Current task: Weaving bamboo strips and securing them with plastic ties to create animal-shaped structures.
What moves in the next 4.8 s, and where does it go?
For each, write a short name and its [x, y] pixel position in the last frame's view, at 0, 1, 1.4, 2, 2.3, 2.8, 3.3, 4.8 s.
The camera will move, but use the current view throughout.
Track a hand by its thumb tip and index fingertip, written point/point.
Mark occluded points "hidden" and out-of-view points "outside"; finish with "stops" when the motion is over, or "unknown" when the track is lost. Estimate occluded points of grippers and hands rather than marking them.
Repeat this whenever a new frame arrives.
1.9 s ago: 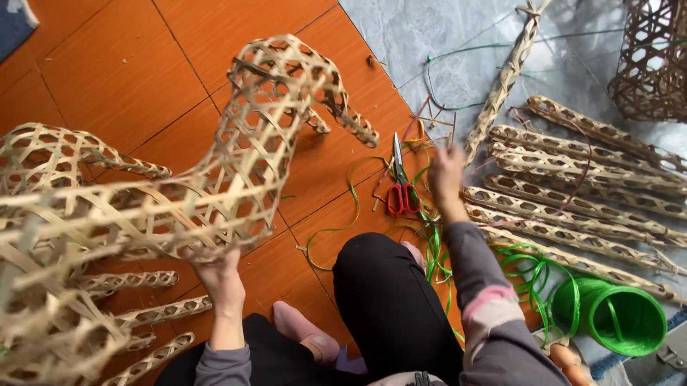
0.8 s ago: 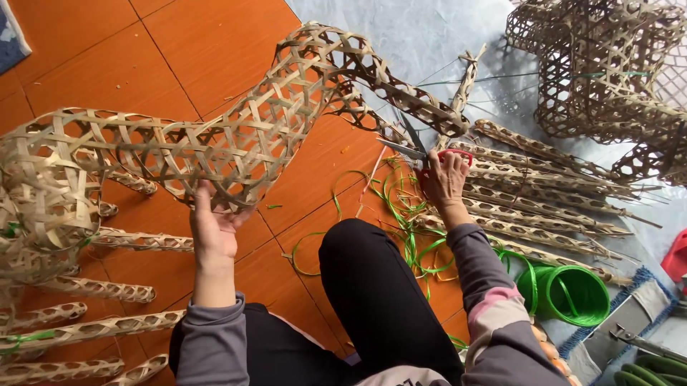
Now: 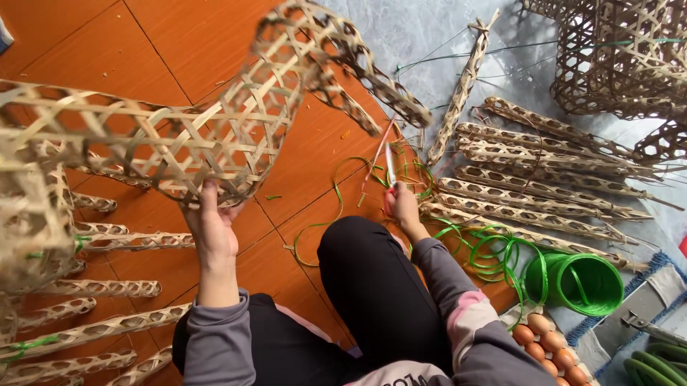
woven bamboo horse frame: [209, 145] [198, 150] [206, 124] [202, 157] [243, 157] [284, 176] [259, 187] [149, 130]
red-handled scissors: [392, 182] [366, 201] stops
woven bamboo leg tube: [459, 96] [490, 84] [120, 166] [148, 251] [218, 250] [245, 275] [223, 289] [251, 235]
left hand: [208, 173]/[189, 177] [195, 171]/[186, 182] [210, 160]/[235, 161] [213, 185]/[214, 180] [250, 190]/[244, 188] [279, 207]/[284, 196] [260, 222]/[273, 208] [200, 190]/[151, 176]
right hand: [385, 191]/[391, 188] [407, 172]/[411, 155] [325, 211]/[310, 188] [171, 158]/[171, 64] [239, 112]/[240, 44] [306, 146]/[281, 87] [273, 141]/[255, 136] [213, 177]/[224, 156]

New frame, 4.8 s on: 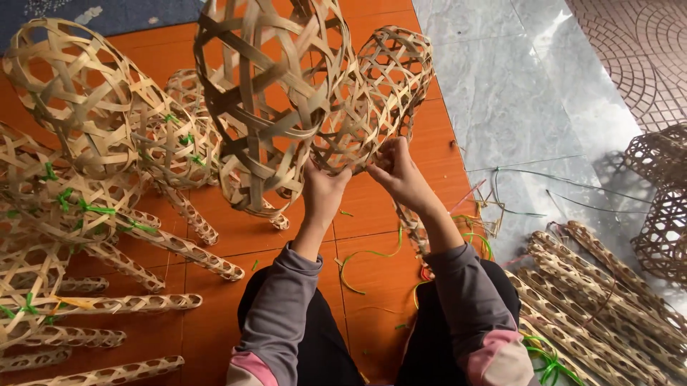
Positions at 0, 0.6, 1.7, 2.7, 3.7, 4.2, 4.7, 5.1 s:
woven bamboo horse frame: [346, 113] [331, 122] [338, 130] [315, 127] [363, 151] [365, 158] [356, 158] [344, 136]
red-handled scissors: [426, 272] [426, 272] [426, 272] [438, 248] [392, 192] [397, 196] [396, 195] [379, 256]
woven bamboo leg tube: [408, 214] [395, 170] [405, 179] [402, 172] [533, 214] [536, 213] [520, 201] [487, 154]
left hand: [351, 171]/[322, 144] [344, 167]/[306, 152] [349, 172]/[314, 157] [326, 162]/[290, 155] [352, 170]/[354, 183] [358, 170]/[357, 184] [354, 171]/[354, 185] [339, 155]/[333, 162]
right hand: [369, 165]/[383, 154] [371, 187]/[371, 180] [368, 178]/[372, 181] [436, 247]/[435, 252] [392, 205]/[405, 192] [395, 205]/[402, 198] [403, 205]/[404, 201] [378, 263]/[385, 260]

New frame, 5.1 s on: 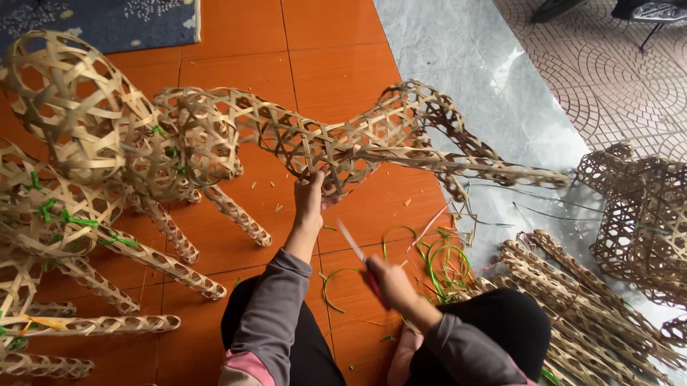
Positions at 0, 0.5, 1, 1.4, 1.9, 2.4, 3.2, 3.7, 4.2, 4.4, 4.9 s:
woven bamboo horse frame: [331, 150] [345, 152] [340, 136] [345, 142] [325, 138] [328, 142] [333, 146] [329, 145] [331, 143] [333, 148] [340, 154]
red-handled scissors: [366, 265] [362, 299] stops
woven bamboo leg tube: [462, 165] [436, 204] [403, 193] [398, 201] [372, 192] [391, 245] [387, 250] [387, 247] [385, 233] [390, 240] [388, 246]
left hand: [327, 167]/[321, 175] [346, 170]/[325, 170] [347, 177]/[320, 164] [355, 187]/[333, 180] [331, 180]/[301, 163] [328, 189]/[306, 168] [327, 192]/[307, 166] [330, 191]/[306, 168] [328, 191]/[308, 169] [330, 190]/[308, 169] [344, 193]/[314, 167]
right hand: [365, 273]/[372, 269] [381, 215]/[379, 211] [378, 178]/[387, 183] [374, 179]/[383, 174] [358, 189]/[368, 181] [361, 185]/[356, 200] [356, 185]/[357, 216] [351, 192]/[355, 200] [357, 201]/[366, 199] [355, 199]/[366, 203] [353, 213]/[369, 202]

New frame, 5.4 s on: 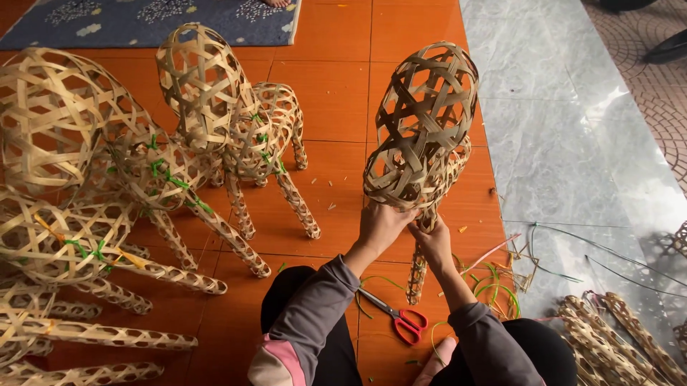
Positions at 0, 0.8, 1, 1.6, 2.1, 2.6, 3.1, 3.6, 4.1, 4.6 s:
woven bamboo horse frame: [421, 166] [407, 193] [399, 201] [407, 186] [415, 178] [408, 178] [418, 181] [420, 182] [416, 175] [406, 167]
woven bamboo leg tube: [419, 263] [413, 251] [416, 251] [432, 243] [423, 258] [435, 264] [423, 283] [409, 281] [400, 247] [400, 246]
green plastic tie strip: [378, 279] [378, 279] [378, 279] [378, 279] [378, 279] [378, 279] [378, 279] [378, 279] [420, 249] [416, 227]
left hand: [414, 209]/[399, 190] [411, 219]/[385, 199] [411, 218]/[379, 196] [424, 212]/[404, 192] [408, 221]/[414, 199] [406, 207]/[395, 190] [404, 218]/[399, 216] [426, 230]/[397, 212] [411, 223]/[397, 217] [411, 211]/[393, 212]
right hand: [407, 223]/[416, 217] [406, 228]/[420, 211] [406, 223]/[417, 211] [410, 221]/[425, 224] [405, 229]/[421, 221] [410, 240]/[420, 241] [397, 235]/[408, 239] [396, 235]/[408, 229] [381, 269]/[395, 250] [414, 247]/[416, 248]

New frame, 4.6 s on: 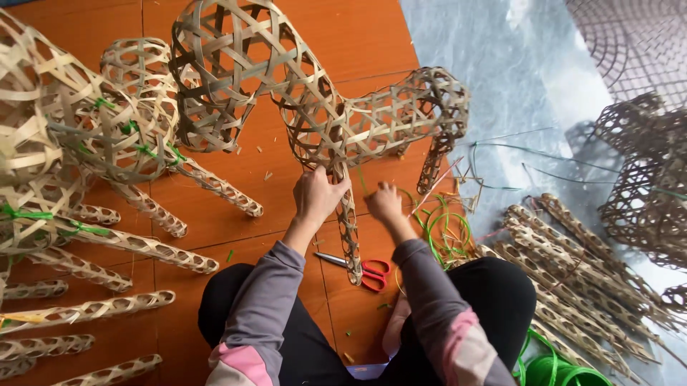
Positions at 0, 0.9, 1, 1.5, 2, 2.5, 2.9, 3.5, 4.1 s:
woven bamboo horse frame: [333, 127] [327, 131] [327, 132] [328, 139] [330, 135] [327, 141] [316, 137] [320, 138] [340, 142]
woven bamboo leg tube: [347, 220] [378, 233] [377, 232] [378, 232] [386, 239] [393, 244] [379, 230] [378, 236] [383, 237]
green plastic tie strip: [363, 182] [343, 172] [345, 186] [330, 176] [332, 170] [337, 173] [359, 176] [362, 171] [354, 184]
left hand: [350, 179]/[331, 183] [354, 188]/[334, 179] [356, 186]/[332, 176] [351, 181]/[341, 196] [349, 189]/[344, 190] [356, 177]/[342, 193] [343, 170]/[328, 190] [348, 181]/[327, 187] [343, 201]/[335, 183]
right hand: [366, 202]/[368, 201] [381, 190]/[378, 190] [387, 190]/[380, 190] [370, 185]/[367, 184] [336, 177]/[332, 173] [358, 201]/[356, 190] [378, 180]/[375, 177] [377, 173]/[376, 175] [359, 188]/[354, 187]

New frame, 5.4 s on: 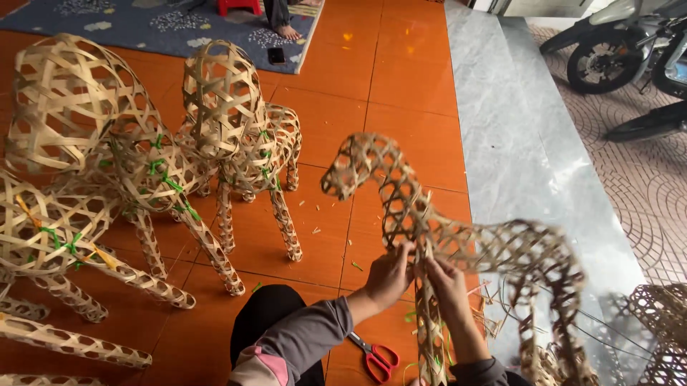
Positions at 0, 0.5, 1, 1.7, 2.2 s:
woven bamboo horse frame: [424, 227] [404, 256] [391, 273] [393, 280] [397, 282]
woven bamboo leg tube: [429, 322] [417, 331] [411, 333] [417, 347] [423, 383]
green plastic tie strip: [414, 257] [399, 273] [393, 286] [397, 278] [393, 288]
left hand: [415, 262]/[414, 250] [396, 278]/[390, 288] [384, 281]/[380, 283] [397, 291]/[397, 295] [400, 288]/[400, 292]
right hand: [427, 260]/[419, 260] [407, 277]/[397, 282] [395, 289]/[398, 304] [405, 277]/[403, 276] [383, 304]/[376, 306]

